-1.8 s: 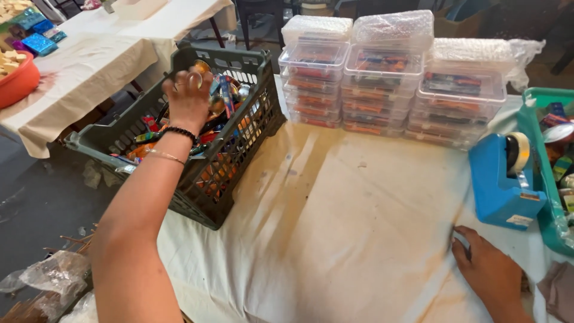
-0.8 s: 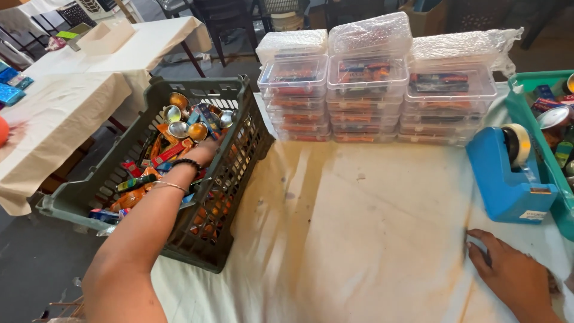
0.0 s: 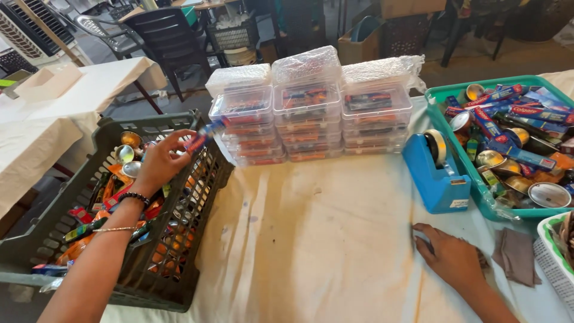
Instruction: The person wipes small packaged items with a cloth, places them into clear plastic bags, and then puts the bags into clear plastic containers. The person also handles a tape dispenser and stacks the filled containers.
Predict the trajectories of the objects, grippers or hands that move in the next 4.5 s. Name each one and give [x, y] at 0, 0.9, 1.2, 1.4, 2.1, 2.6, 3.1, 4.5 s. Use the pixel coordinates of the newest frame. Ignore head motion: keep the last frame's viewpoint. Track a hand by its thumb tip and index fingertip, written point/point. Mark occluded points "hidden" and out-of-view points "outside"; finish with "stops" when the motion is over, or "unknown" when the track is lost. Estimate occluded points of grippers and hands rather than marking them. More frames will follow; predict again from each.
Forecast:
small red and blue toothpaste box: [205, 135] [262, 186] stops
orange sachet: hidden hidden hidden hidden [146, 139] [150, 137] [205, 168] [286, 201]
left hand: [190, 154]/[192, 132] [170, 203]/[175, 189] [175, 190]/[160, 186] [174, 187]/[186, 174] [143, 140]/[144, 142] [130, 131]/[141, 133] [197, 158]/[196, 153] outside
right hand: [417, 242]/[418, 227] [424, 243]/[426, 228] [424, 243]/[426, 228] [425, 243]/[427, 228] [427, 244]/[427, 230] [424, 244]/[428, 232] [424, 239]/[423, 224] [433, 233]/[436, 228]

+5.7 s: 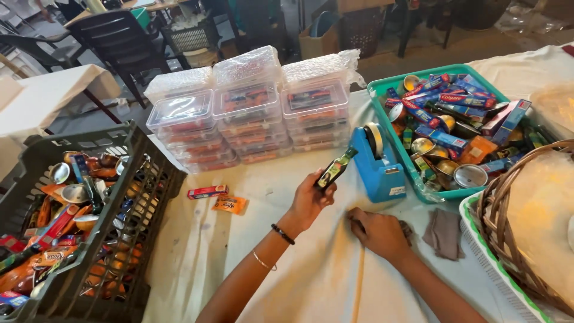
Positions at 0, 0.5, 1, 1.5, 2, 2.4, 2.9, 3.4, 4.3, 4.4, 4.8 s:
small dark green bottle: [335, 170] [314, 231] [298, 243] [306, 243] [307, 242] [312, 241] [303, 245] [314, 242] [307, 249] [305, 250] [306, 245]
grey-brown wiping cloth: [405, 231] [381, 239] [322, 250] [322, 241] [331, 236] [348, 229] [321, 230] [339, 226] [320, 231] [321, 233] [328, 228]
left hand: [319, 170]/[329, 179] [305, 236]/[303, 231] [301, 252]/[296, 235] [301, 252]/[299, 237] [303, 253]/[299, 238] [305, 253]/[301, 237] [304, 256]/[298, 224] [298, 245]/[294, 227] [293, 248]/[288, 236] [297, 251]/[290, 236] [302, 252]/[296, 241]
right hand: [353, 223]/[354, 217] [351, 214]/[349, 217] [315, 264]/[297, 234] [319, 240]/[319, 206] [319, 249]/[313, 233] [346, 214]/[348, 207] [326, 242]/[326, 231] [342, 232]/[337, 228] [323, 248]/[318, 237] [320, 260]/[316, 243] [327, 242]/[326, 235]

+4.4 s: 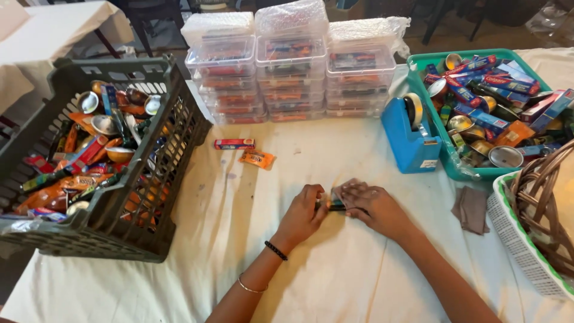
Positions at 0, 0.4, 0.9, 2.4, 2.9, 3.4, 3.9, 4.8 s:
small dark green bottle: [335, 205] [335, 201] [334, 199] [336, 196] [337, 197] [339, 196] [339, 197] [346, 191]
grey-brown wiping cloth: [347, 194] [353, 191] [357, 190] [356, 186] [355, 190] [360, 183] [363, 195] [345, 197]
left hand: [327, 205]/[321, 190] [330, 207]/[324, 197] [326, 209]/[324, 192] [326, 198]/[319, 183] [329, 203]/[324, 197] [330, 202]/[325, 196] [330, 203]/[325, 196] [328, 206]/[328, 199]
right hand: [347, 215]/[345, 200] [353, 202]/[352, 195] [352, 202]/[349, 189] [365, 194]/[358, 186] [354, 201]/[350, 194] [360, 197]/[350, 191] [368, 198]/[357, 187] [346, 208]/[336, 196]

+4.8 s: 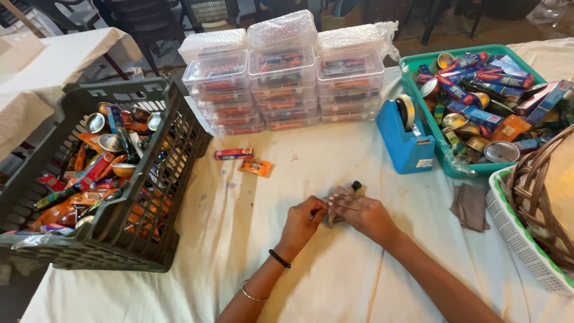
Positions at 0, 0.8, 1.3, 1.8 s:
small dark green bottle: [341, 197] [327, 214] [321, 210] [332, 199]
grey-brown wiping cloth: [339, 203] [350, 207] [342, 205] [353, 199]
left hand: [324, 212]/[324, 206] [327, 220]/[327, 208] [323, 216]/[320, 201] [304, 204]/[307, 188]
right hand: [341, 214]/[330, 203] [368, 204]/[347, 193] [356, 210]/[342, 200] [360, 202]/[357, 196]

